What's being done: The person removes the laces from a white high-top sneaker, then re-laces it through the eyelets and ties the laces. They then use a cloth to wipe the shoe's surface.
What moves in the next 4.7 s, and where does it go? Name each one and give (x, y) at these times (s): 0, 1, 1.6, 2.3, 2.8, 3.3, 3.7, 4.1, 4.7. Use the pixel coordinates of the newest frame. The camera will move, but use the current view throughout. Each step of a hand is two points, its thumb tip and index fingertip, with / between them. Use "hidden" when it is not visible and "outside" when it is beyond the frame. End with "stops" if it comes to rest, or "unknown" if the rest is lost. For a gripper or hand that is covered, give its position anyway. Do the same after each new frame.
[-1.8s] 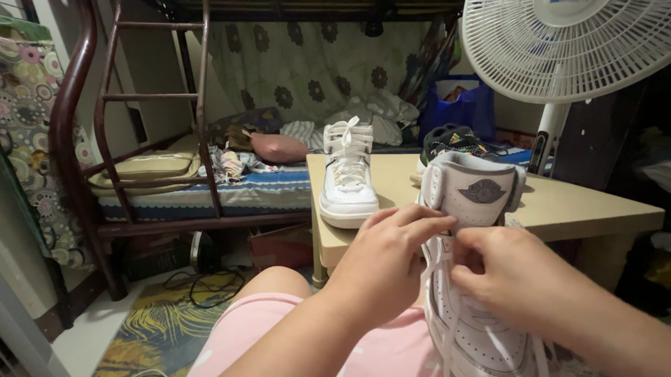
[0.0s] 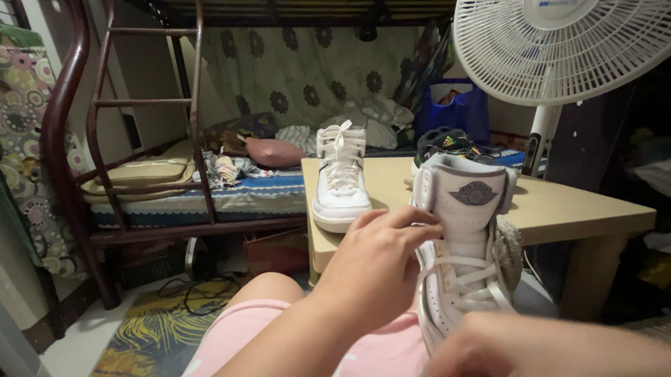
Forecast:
white high-top sneaker: (463, 257) (470, 253) (467, 242) (467, 233) (467, 261) (468, 246) (468, 242) (469, 264) (468, 266)
white shoelace: hidden (491, 278) (490, 317) (505, 310) (515, 306) (537, 289) (495, 275) (484, 281) (488, 286)
left hand: (417, 262)/(445, 236) (498, 301)/(471, 282) (509, 357)/(518, 352) (500, 284)/(511, 295) (517, 278)/(476, 265) (485, 276)/(483, 256) (487, 280)/(481, 260) (447, 259)/(447, 228) (431, 258)/(444, 235)

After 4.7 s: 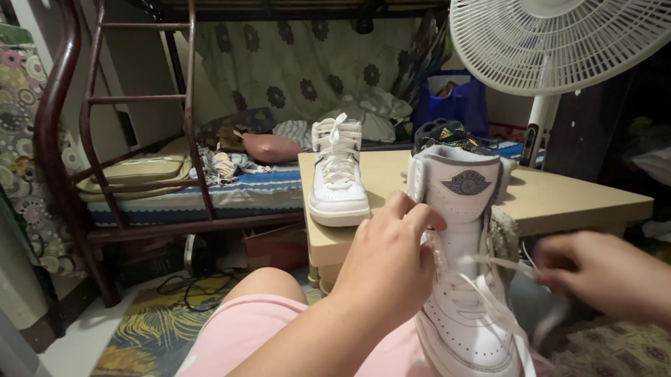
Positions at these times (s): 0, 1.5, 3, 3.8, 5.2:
white high-top sneaker: (462, 262) (464, 254) (463, 247) stops
white shoelace: (484, 281) (492, 291) (495, 315) (478, 291) (508, 297)
left hand: (425, 253)/(438, 230) (446, 262)/(440, 237) (485, 304)/(488, 297) (507, 317)/(500, 300) (454, 349)/(439, 341)
right hand: (529, 286)/(540, 290) (516, 255)/(513, 268) (491, 272)/(485, 264) (495, 275)/(484, 262) (492, 271)/(482, 267)

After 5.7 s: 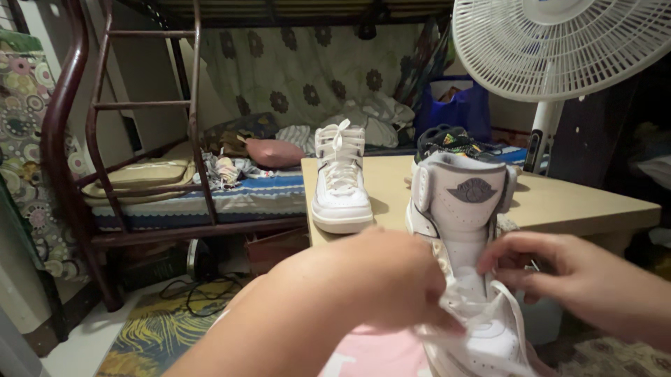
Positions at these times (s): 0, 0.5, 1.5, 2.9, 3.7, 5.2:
white shoelace: (477, 312) (516, 315) (474, 306) (466, 307) (459, 311) (480, 332)
left hand: (454, 338)/(424, 315) (493, 317)/(482, 289) (433, 276)/(461, 279) (446, 270)/(451, 265) (439, 267)/(450, 263) (450, 266)/(462, 250)
right hand: (500, 277)/(492, 274) (506, 265)/(494, 263) (508, 270)/(489, 265) (478, 268)/(473, 267) (477, 313)/(475, 283) (477, 282)/(480, 263)

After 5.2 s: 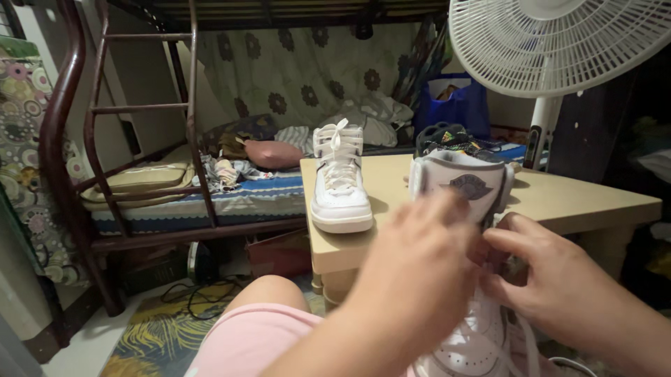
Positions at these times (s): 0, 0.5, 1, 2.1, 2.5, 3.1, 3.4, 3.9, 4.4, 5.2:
white high-top sneaker: (465, 267) (468, 263) (469, 264) (466, 272) (463, 272) (463, 266) (459, 252) (461, 274) (456, 271) (464, 269)
white shoelace: (482, 330) (488, 308) (487, 302) (479, 313) (455, 306) (491, 331) (512, 363) (463, 329) (450, 319) (457, 309)
left hand: (451, 264)/(463, 248) (456, 289)/(483, 264) (458, 289)/(489, 263) (453, 293)/(475, 278) (388, 300)/(388, 292) (492, 311)/(489, 294) (540, 365)/(546, 351) (430, 243)/(430, 224) (422, 260)/(417, 224) (437, 256)/(436, 233)
right hand: (479, 279)/(482, 260) (486, 278)/(489, 265) (487, 282)/(483, 266) (484, 282)/(481, 268) (505, 279)/(483, 268) (494, 284)/(486, 268) (501, 294)/(499, 265) (543, 346)/(557, 352) (453, 300)/(458, 300) (461, 301)/(470, 298)

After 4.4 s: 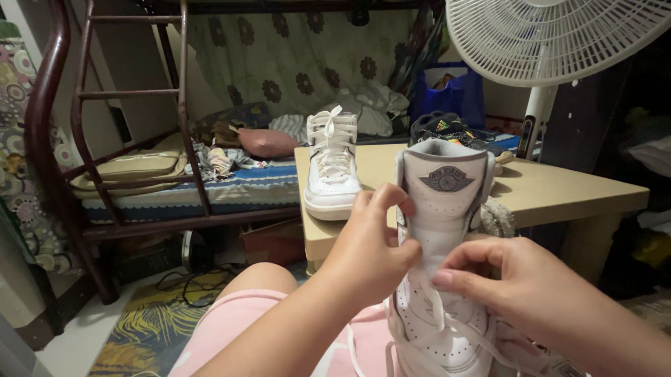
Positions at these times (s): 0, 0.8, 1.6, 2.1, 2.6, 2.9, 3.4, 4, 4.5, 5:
white shoelace: (438, 304) (445, 295) (440, 291) (441, 298) (453, 299) (439, 311) (438, 306) (427, 314) (420, 311) (417, 315)
left hand: (412, 246)/(408, 211) (427, 243)/(426, 220) (434, 254)/(424, 240) (426, 258)/(433, 246) (425, 257)/(432, 248) (423, 257)/(430, 249) (425, 255)/(430, 247) stops
right hand: (441, 285)/(446, 286) (449, 287)/(458, 283) (442, 281)/(446, 277) (442, 281)/(457, 283) (460, 273)/(476, 275) (433, 282)/(444, 267) (436, 279)/(439, 269) (420, 288)/(440, 279) (448, 340)/(477, 340) (433, 295)/(448, 295)

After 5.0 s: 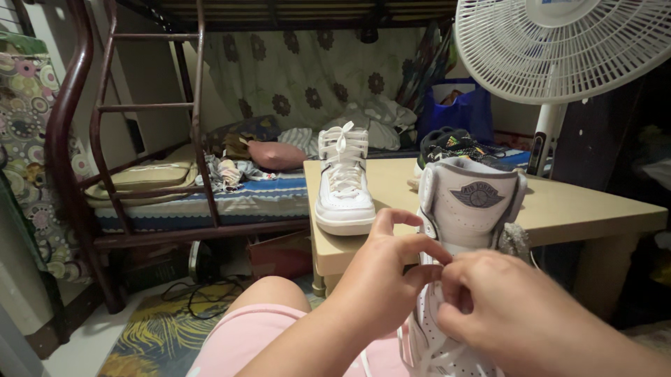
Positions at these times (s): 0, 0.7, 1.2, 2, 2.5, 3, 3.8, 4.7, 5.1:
white high-top sneaker: (463, 264) (466, 271) (467, 276) (466, 275) (466, 275) (465, 277) (468, 278) (468, 265) (466, 270)
white shoelace: (430, 335) (426, 337) (427, 339) (438, 309) (432, 301) (448, 319) (464, 327) (463, 317) (483, 276)
left hand: (437, 272)/(445, 260) (414, 267)/(438, 257) (416, 269)/(435, 246) (333, 271)/(321, 255) (324, 276)/(317, 272) (418, 289)/(412, 282) (432, 294)/(450, 281) (445, 299)/(453, 278) (464, 282)/(483, 270)
right hand: (446, 314)/(462, 314) (418, 300)/(442, 299) (434, 279)/(436, 274) (514, 295)/(436, 275) (506, 293)/(438, 277) (501, 289)/(439, 274) (535, 316)/(539, 309) (505, 347)/(522, 342) (509, 226)/(504, 232)

